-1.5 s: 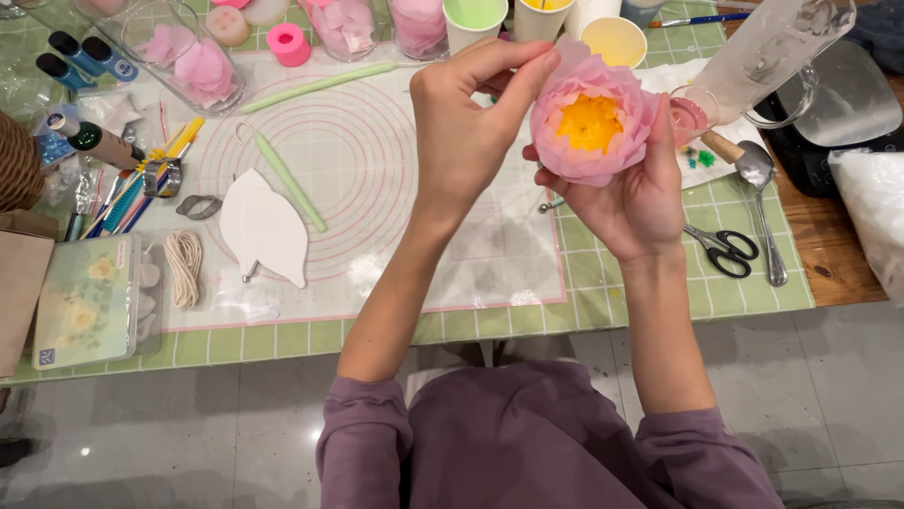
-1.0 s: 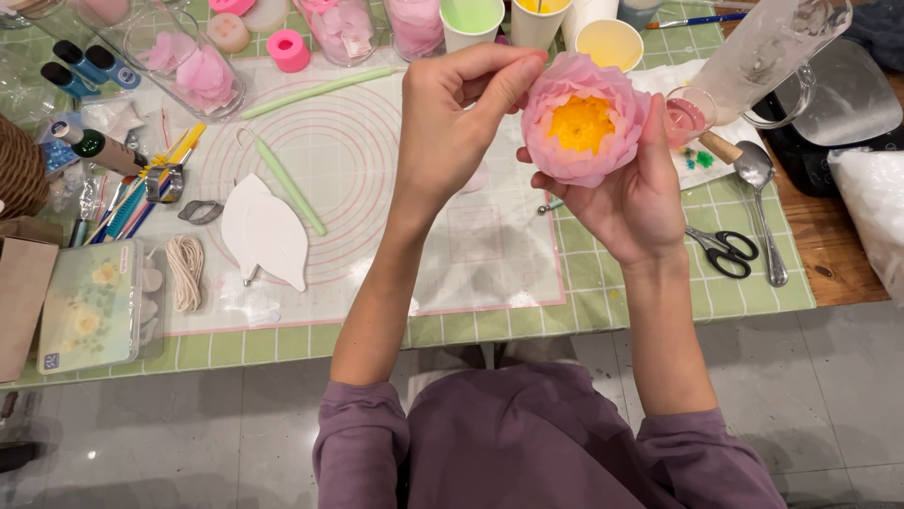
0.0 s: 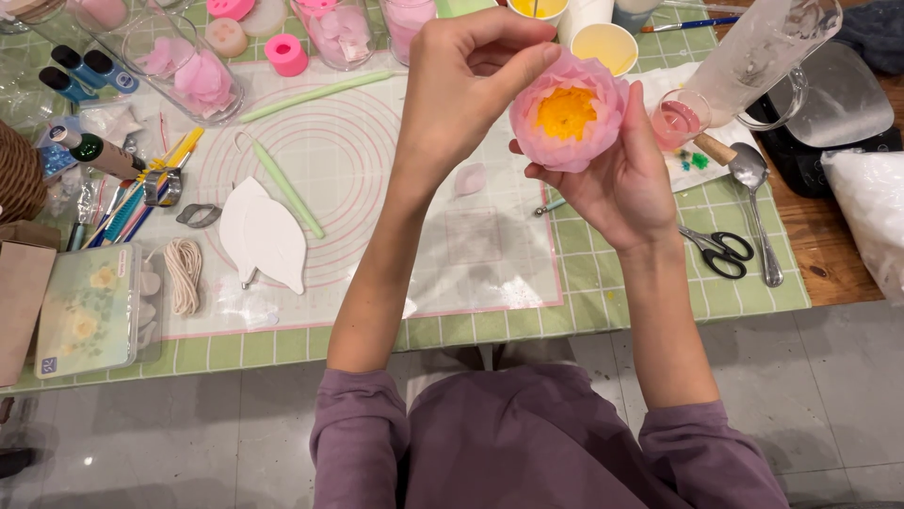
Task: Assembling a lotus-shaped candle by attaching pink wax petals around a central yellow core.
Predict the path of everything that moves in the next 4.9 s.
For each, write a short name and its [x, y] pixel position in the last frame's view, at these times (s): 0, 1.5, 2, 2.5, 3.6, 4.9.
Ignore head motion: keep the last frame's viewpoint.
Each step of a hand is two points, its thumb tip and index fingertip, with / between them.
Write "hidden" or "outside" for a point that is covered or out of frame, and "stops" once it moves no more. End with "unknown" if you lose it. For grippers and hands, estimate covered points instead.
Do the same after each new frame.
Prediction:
pink wax lotus candle with yellow core: [568, 112] [591, 135] [592, 114] [651, 83] [620, 80] [638, 95]
left hand: [548, 50]/[547, 35] [553, 67]/[562, 59] [542, 49]/[552, 42] [555, 25]/[565, 21] [633, 14]/[609, 15] [473, 168]/[464, 172]
right hand: [645, 87]/[558, 75] [659, 94]/[570, 99] [666, 86]/[582, 81] [709, 107]/[658, 65] [694, 79]/[624, 51] [690, 67]/[627, 51]

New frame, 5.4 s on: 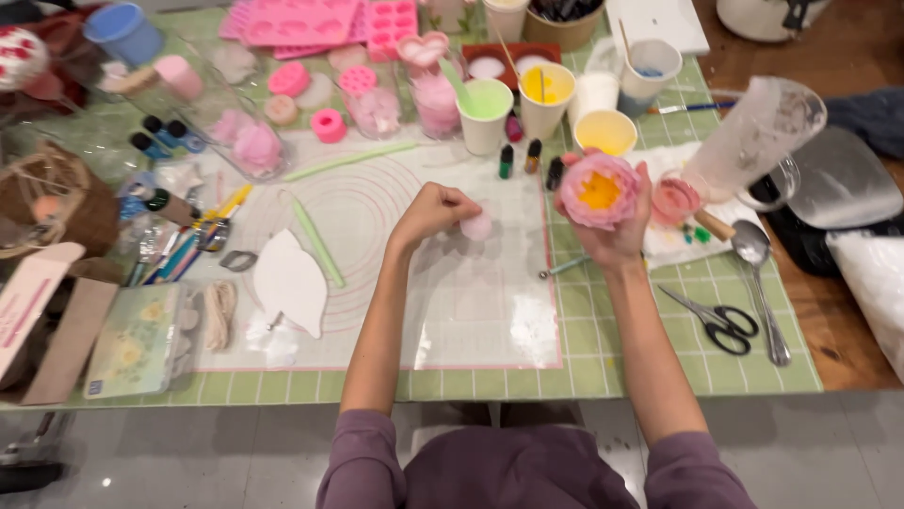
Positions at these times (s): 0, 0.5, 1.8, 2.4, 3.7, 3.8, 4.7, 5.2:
pink wax lotus candle with yellow core: [599, 191] [624, 137] [636, 127] [603, 133] [623, 129] stops
small pink wax petal: [476, 225] [407, 54] hidden hidden hidden hidden hidden hidden
left hand: [473, 209]/[473, 213] [399, 44]/[402, 50] [383, 38]/[384, 34] [385, 80]/[381, 79] [548, 21]/[528, 30] [590, 29]/[576, 39] [620, 61]/[625, 59] [594, 40]/[602, 46]
right hand: [646, 162]/[591, 149] [677, 134]/[618, 107] [691, 125]/[633, 104] [658, 126]/[601, 101] [684, 131]/[618, 95] [683, 134]/[614, 100] [680, 135]/[610, 103] [682, 136]/[606, 107]

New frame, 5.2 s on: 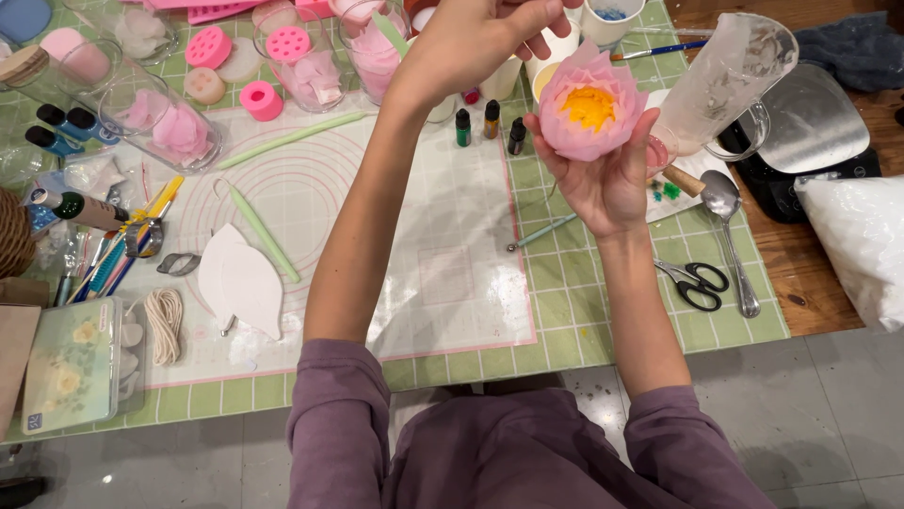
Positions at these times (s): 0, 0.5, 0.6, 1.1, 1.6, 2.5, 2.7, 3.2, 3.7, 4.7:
pink wax lotus candle with yellow core: [589, 107] [588, 109] [585, 113] [575, 111] [558, 164] [529, 163] [545, 153] [653, 201] [712, 307] [651, 205]
pale pink wax petal: [588, 54] [587, 54] [583, 59] [571, 59] [553, 111] [528, 121] [543, 108] [593, 74] [671, 133] [623, 76]
left hand: [553, 4]/[563, 10] [546, 22]/[565, 19] [549, 35]/[569, 30] [530, 48]/[550, 44] [495, 107]/[516, 98] [516, 107]/[517, 101] [530, 87]/[528, 83] [592, 46]/[587, 53] [682, 121]/[681, 113] [597, 62]/[601, 69]
right hand: [660, 114]/[573, 80] [662, 115]/[571, 86] [656, 118]/[573, 79] [646, 112]/[562, 81] [629, 173]/[544, 117] [598, 157]/[517, 128] [618, 147]/[529, 116] [710, 185]/[619, 159] [769, 269]/[677, 267] [728, 181]/[618, 162]

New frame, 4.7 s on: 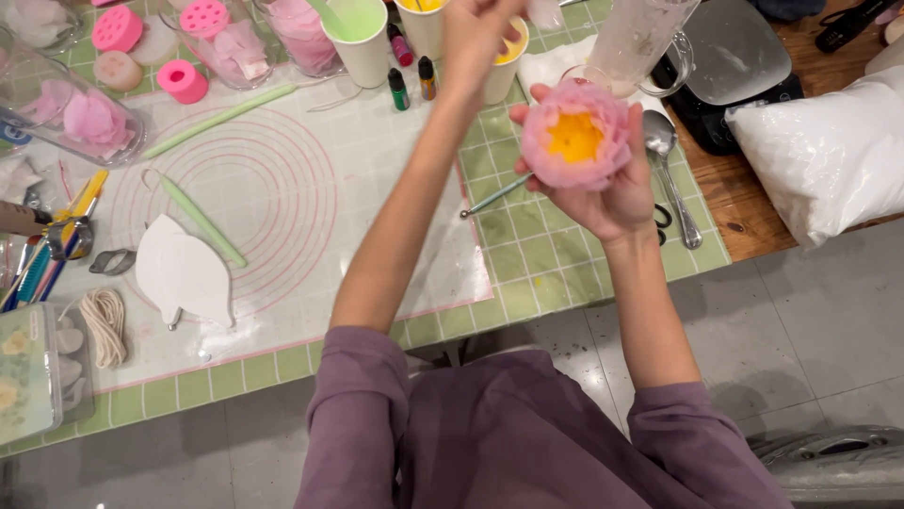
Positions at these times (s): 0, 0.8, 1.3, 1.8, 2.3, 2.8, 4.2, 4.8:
pink wax lotus candle with yellow core: [575, 136] [528, 123] [525, 120] [522, 122] [524, 118] [526, 116] [530, 127] [532, 131]
pale pink wax petal: [545, 14] [490, 56] [500, 66] [501, 66] [498, 63] [507, 52] [514, 68] [518, 70]
left hand: outside/[524, 8] [481, 31]/[490, 20] [493, 42]/[497, 39] [493, 43]/[495, 41] [492, 42]/[496, 39] [447, 26]/[467, 14] [440, 63]/[463, 50] [449, 54]/[470, 46]
right hand: [643, 102]/[539, 96] [599, 100]/[505, 81] [599, 100]/[505, 82] [596, 104]/[505, 83] [597, 101]/[505, 85] [599, 94]/[507, 78] [594, 97]/[510, 91] [593, 99]/[511, 90]

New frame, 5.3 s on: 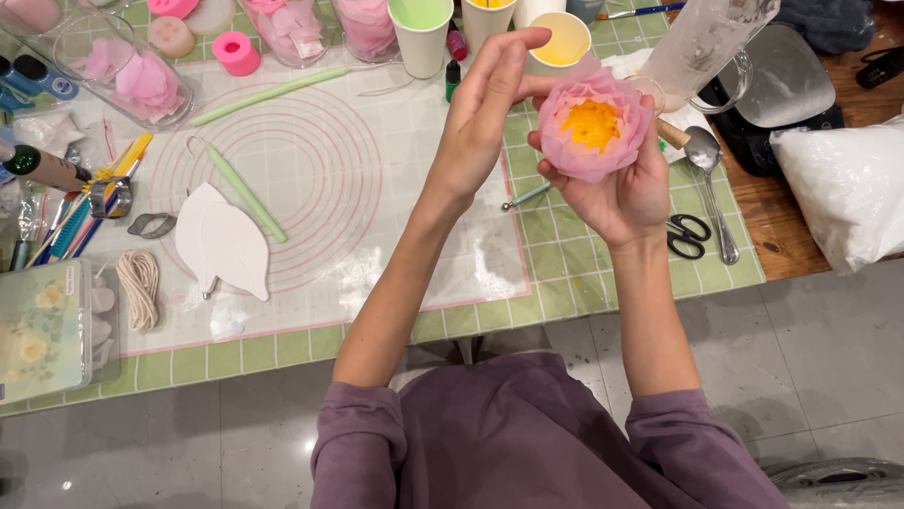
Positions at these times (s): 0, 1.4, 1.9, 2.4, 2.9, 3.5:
pale pink wax petal: [593, 71] [596, 54] [592, 55] [587, 54] [590, 58] [594, 50]
left hand: [513, 54]/[548, 40] [569, 59]/[549, 11] [567, 56]/[550, 24] [577, 65]/[566, 31] [582, 68]/[566, 33] [557, 33]/[559, 22]
right hand: [656, 103]/[576, 83] [643, 96]/[582, 73] [657, 87]/[582, 77] [666, 86]/[576, 68] [665, 86]/[576, 68] [662, 78]/[575, 72]

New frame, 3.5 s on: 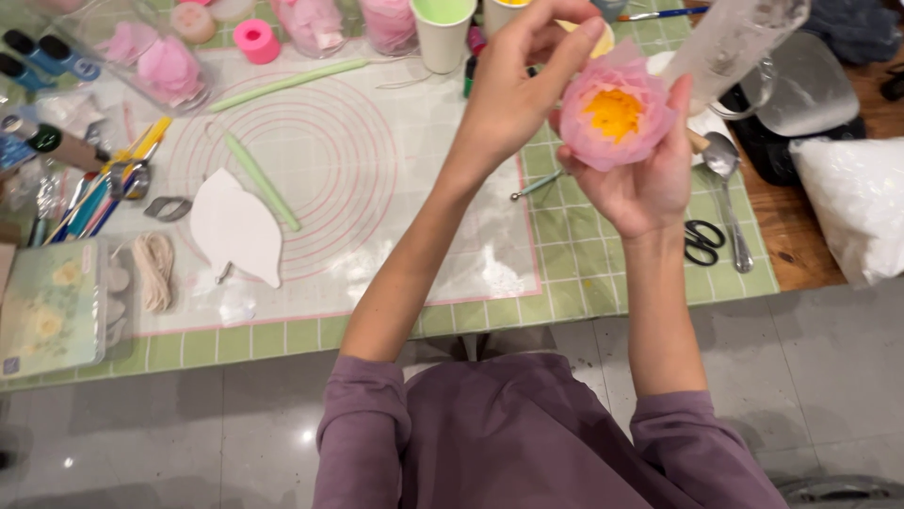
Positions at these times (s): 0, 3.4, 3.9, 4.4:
pink wax lotus candle with yellow core: [614, 112] [617, 74] [628, 71] [599, 108]
right hand: [692, 81]/[604, 72] [664, 32]/[584, 38] [676, 32]/[600, 33] [667, 56]/[588, 60]

